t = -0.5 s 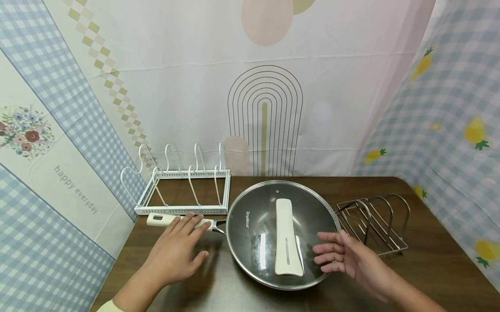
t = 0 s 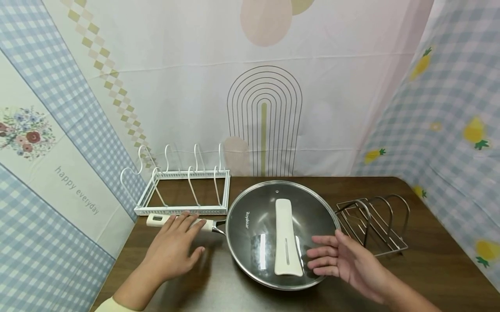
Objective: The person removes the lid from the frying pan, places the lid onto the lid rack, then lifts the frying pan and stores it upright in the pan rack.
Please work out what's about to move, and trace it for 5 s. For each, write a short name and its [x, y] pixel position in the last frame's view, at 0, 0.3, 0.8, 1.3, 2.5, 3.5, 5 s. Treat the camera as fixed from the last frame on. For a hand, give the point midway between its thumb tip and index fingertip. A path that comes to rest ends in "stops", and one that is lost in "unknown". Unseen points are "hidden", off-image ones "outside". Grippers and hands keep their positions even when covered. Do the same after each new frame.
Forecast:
left hand: [206, 233] [205, 231] [203, 230] [201, 228] [194, 221] [193, 227] [193, 227]
right hand: [327, 236] [323, 236] [317, 237] [312, 237] [304, 239] [294, 243] [281, 242]

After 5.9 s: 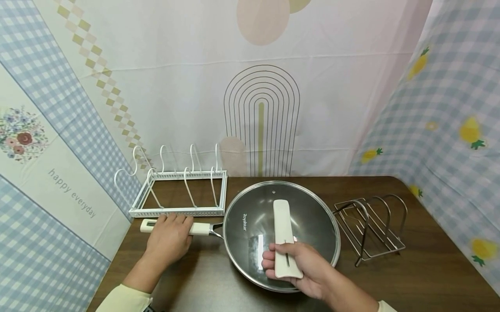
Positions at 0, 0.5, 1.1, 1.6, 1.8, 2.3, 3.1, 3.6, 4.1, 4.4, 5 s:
glass lid with cream handle: [282, 235] [282, 235] [282, 236] [282, 236] [282, 236] [281, 236] [283, 236] [287, 234] [291, 231] [293, 230] [296, 229]
left hand: [190, 230] [190, 230] [190, 229] [190, 229] [190, 230] [190, 230] [190, 230] [190, 231] [192, 230] [194, 229] [202, 228]
right hand: [274, 247] [274, 246] [274, 245] [276, 238] [277, 238] [277, 239] [277, 241] [281, 240] [282, 239] stops

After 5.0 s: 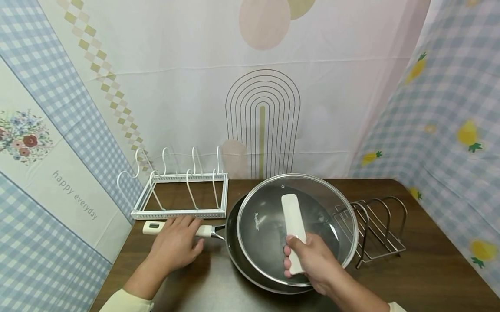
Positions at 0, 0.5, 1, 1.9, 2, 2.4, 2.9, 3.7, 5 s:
glass lid with cream handle: [297, 230] [300, 228] [305, 226] [311, 220] [313, 219] [316, 214] [320, 212] [325, 207] [335, 201]
left hand: [203, 229] [210, 232] [220, 235] [226, 240] [226, 240] [229, 241] [231, 242] [235, 242] [245, 245]
right hand: [286, 239] [289, 239] [291, 239] [297, 237] [298, 237] [300, 235] [303, 235] [306, 234] [315, 233]

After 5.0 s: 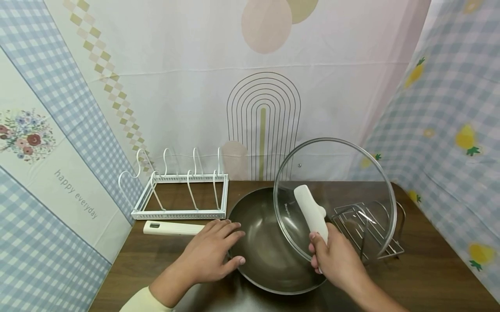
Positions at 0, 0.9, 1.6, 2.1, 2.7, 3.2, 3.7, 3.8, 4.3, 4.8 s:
glass lid with cream handle: [334, 203] [341, 201] [345, 199] [349, 198] [353, 196] [358, 195] [364, 192] [364, 192] [367, 192] [370, 192]
left hand: [245, 246] [253, 248] [258, 248] [263, 248] [266, 250] [271, 251] [274, 253] [275, 254] [277, 253] [280, 253]
right hand: [314, 235] [319, 235] [322, 233] [325, 232] [328, 230] [333, 230] [337, 228] [337, 227] [339, 226] [342, 227]

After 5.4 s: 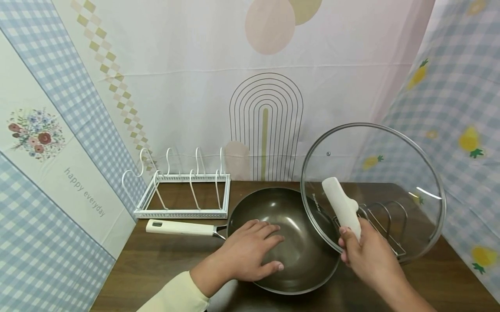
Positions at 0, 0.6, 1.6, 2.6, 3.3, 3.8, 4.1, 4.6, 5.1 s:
glass lid with cream handle: [373, 193] [376, 193] [384, 186] [396, 186] [400, 187] [402, 187] [403, 187] stops
left hand: [285, 251] [288, 251] [294, 247] [301, 247] [309, 246] [313, 246] [316, 245] [320, 245] [325, 244]
right hand: [344, 226] [346, 226] [354, 220] [363, 220] [367, 221] [367, 221] [368, 222] stops

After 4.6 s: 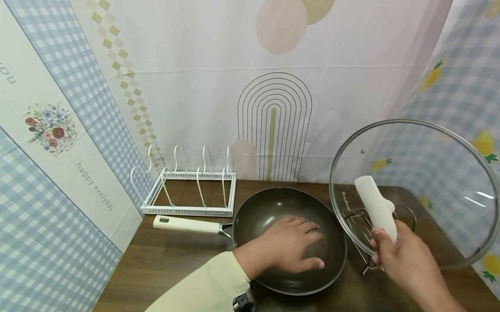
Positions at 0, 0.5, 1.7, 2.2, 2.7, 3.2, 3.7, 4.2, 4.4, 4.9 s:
glass lid with cream handle: [414, 195] [416, 194] [424, 192] [426, 189] [427, 188] [432, 187] [437, 186] [440, 184] [444, 184] [450, 183]
left hand: [325, 250] [330, 250] [338, 248] [340, 248] [342, 247] [345, 247] [345, 246] [348, 246] [350, 247] [353, 247]
right hand: [376, 229] [379, 229] [386, 226] [387, 224] [389, 222] [393, 222] [397, 221] [400, 220] [403, 221] [408, 220]

